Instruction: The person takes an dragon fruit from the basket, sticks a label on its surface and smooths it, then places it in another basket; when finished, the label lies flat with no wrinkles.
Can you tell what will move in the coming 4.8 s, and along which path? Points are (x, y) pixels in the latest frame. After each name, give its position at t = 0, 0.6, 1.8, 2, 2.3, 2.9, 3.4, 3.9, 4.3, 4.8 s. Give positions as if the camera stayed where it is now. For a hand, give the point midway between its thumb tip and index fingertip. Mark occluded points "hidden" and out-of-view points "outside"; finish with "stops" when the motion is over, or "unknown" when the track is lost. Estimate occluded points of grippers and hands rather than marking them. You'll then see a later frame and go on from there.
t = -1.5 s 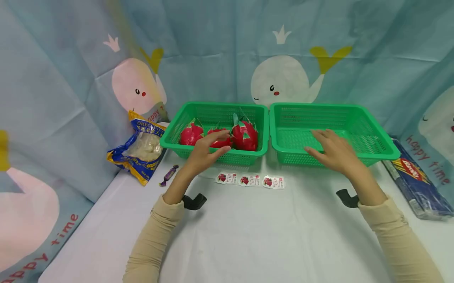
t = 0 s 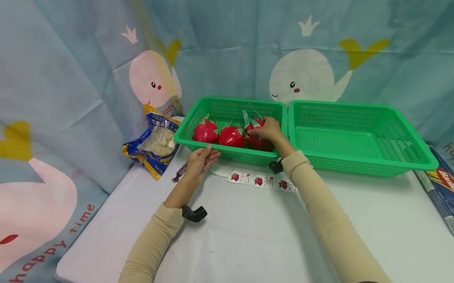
red dragon fruit: (260, 134) (259, 128) (290, 210) (288, 214) (285, 214) (281, 214) stops
white dragon fruit label: (240, 178) (240, 178) (240, 178) (240, 178) (240, 178) (240, 178) (244, 175) (256, 184) (275, 181) (276, 180)
white dragon fruit label: (263, 182) (263, 182) (263, 182) (263, 182) (263, 182) (263, 182) (267, 182) (284, 188) hidden hidden
white dragon fruit label: (287, 186) (287, 186) (287, 186) (287, 186) (287, 186) (287, 186) (291, 188) (309, 191) hidden hidden
clear label backing strip: (253, 180) (253, 180) (253, 180) (253, 180) (253, 180) (253, 180) (258, 179) (273, 184) (285, 184) (284, 184)
left hand: (207, 147) (207, 147) (206, 146) (206, 147) (209, 148) (231, 162) (241, 172) (248, 177) (265, 174) (262, 172)
right hand: (253, 124) (252, 119) (278, 203) (275, 201) (274, 200) (282, 179) (285, 182) (300, 185) (271, 175) (271, 175)

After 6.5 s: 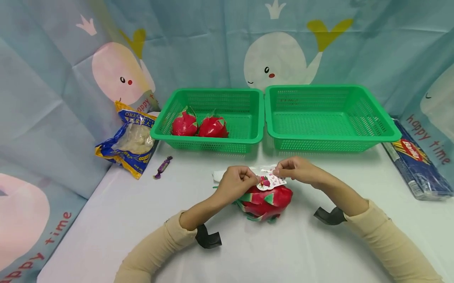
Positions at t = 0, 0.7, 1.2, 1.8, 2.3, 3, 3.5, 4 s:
white dragon fruit label: (270, 182) (270, 183) (267, 188) (267, 183) (270, 187) (270, 187) (271, 192) (271, 192)
left hand: (253, 182) (257, 181) (259, 204) (257, 207) (254, 202) (254, 206) (251, 202) (206, 146)
right hand: (273, 178) (275, 179) (269, 197) (277, 197) (275, 196) (274, 197) (258, 186) (257, 180)

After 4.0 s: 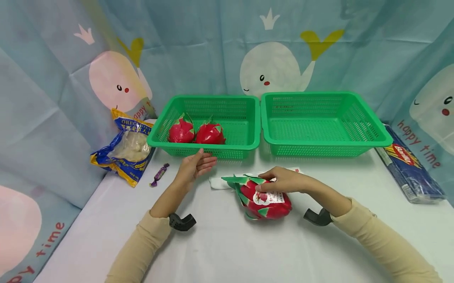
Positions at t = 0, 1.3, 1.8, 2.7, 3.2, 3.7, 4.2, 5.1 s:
red dragon fruit: (265, 199) (343, 128) stops
red dragon fruit: (210, 134) (210, 134) (210, 134) (207, 134) (215, 132) (224, 130) (250, 137) (262, 201)
white dragon fruit label: (269, 197) (343, 127) (344, 123) (347, 123) stops
left hand: (203, 152) (190, 147) (191, 147) (186, 146) (186, 145) (189, 147) (188, 146) (218, 156)
right hand: (254, 185) (348, 116) (352, 113) (204, 130) (211, 127) (220, 122) (253, 131) (273, 173)

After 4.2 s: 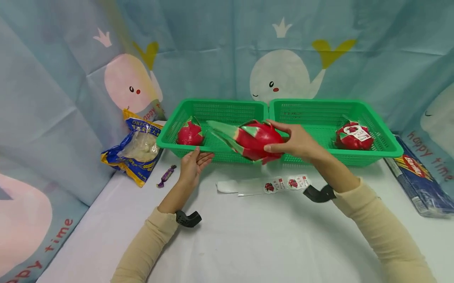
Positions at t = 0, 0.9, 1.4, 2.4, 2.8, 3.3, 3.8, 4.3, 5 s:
red dragon fruit: (258, 141) (269, 206) (269, 206) (269, 206) (269, 206) (269, 206) (269, 206) (269, 206) (271, 203)
white dragon fruit label: (275, 186) (274, 184) (273, 180) (277, 174) (281, 170) (273, 167) (283, 205) (280, 204) (280, 202)
clear label backing strip: (261, 186) (261, 183) (262, 176) stops
left hand: (196, 148) (225, 159) (246, 171) (241, 167) (244, 169) (261, 166) (267, 207) (259, 210) (269, 212)
right hand: (262, 135) (280, 178) (274, 175) (269, 169) (277, 165) (280, 168) (286, 198) (284, 196) (283, 208)

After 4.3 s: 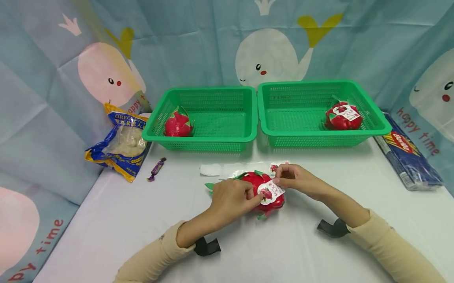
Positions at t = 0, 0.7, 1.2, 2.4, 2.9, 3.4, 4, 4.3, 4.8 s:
red dragon fruit: (261, 192) (261, 191) (262, 190) (261, 194) (258, 195) (259, 195) (275, 166) (305, 111) (312, 116)
white dragon fruit label: (270, 192) (270, 190) (268, 187) (268, 194) (266, 197) (267, 199) (288, 177) (315, 123) (313, 123)
left hand: (249, 199) (259, 200) (259, 199) (250, 198) (202, 147) (187, 142) stops
right hand: (274, 183) (273, 195) (269, 195) (266, 192) (241, 186) (241, 187) (263, 153) (303, 95) (312, 103)

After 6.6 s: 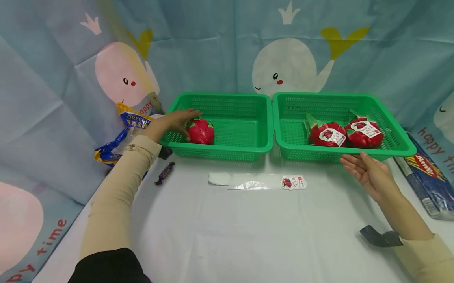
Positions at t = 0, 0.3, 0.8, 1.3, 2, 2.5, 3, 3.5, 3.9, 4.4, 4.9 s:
red dragon fruit: (201, 132) (215, 131) (221, 116) (272, 197) (275, 202) stops
white dragon fruit label: (293, 182) (293, 182) (293, 182) (293, 182) (295, 182) (295, 177) (293, 176) (301, 169) (290, 185) (289, 200) (285, 200)
clear label backing strip: (257, 182) (257, 182) (257, 182) (257, 182) (270, 177) (266, 174) (262, 174) (253, 175) stops
left hand: (190, 127) (206, 128) (213, 116) (265, 197) (263, 181) (252, 166) (247, 165) (248, 165) (276, 178) (273, 201) (265, 192)
right hand: (353, 154) (352, 153) (353, 153) (306, 172) (290, 177) (285, 170) (284, 172) (291, 160) (280, 172) (291, 191) (291, 190)

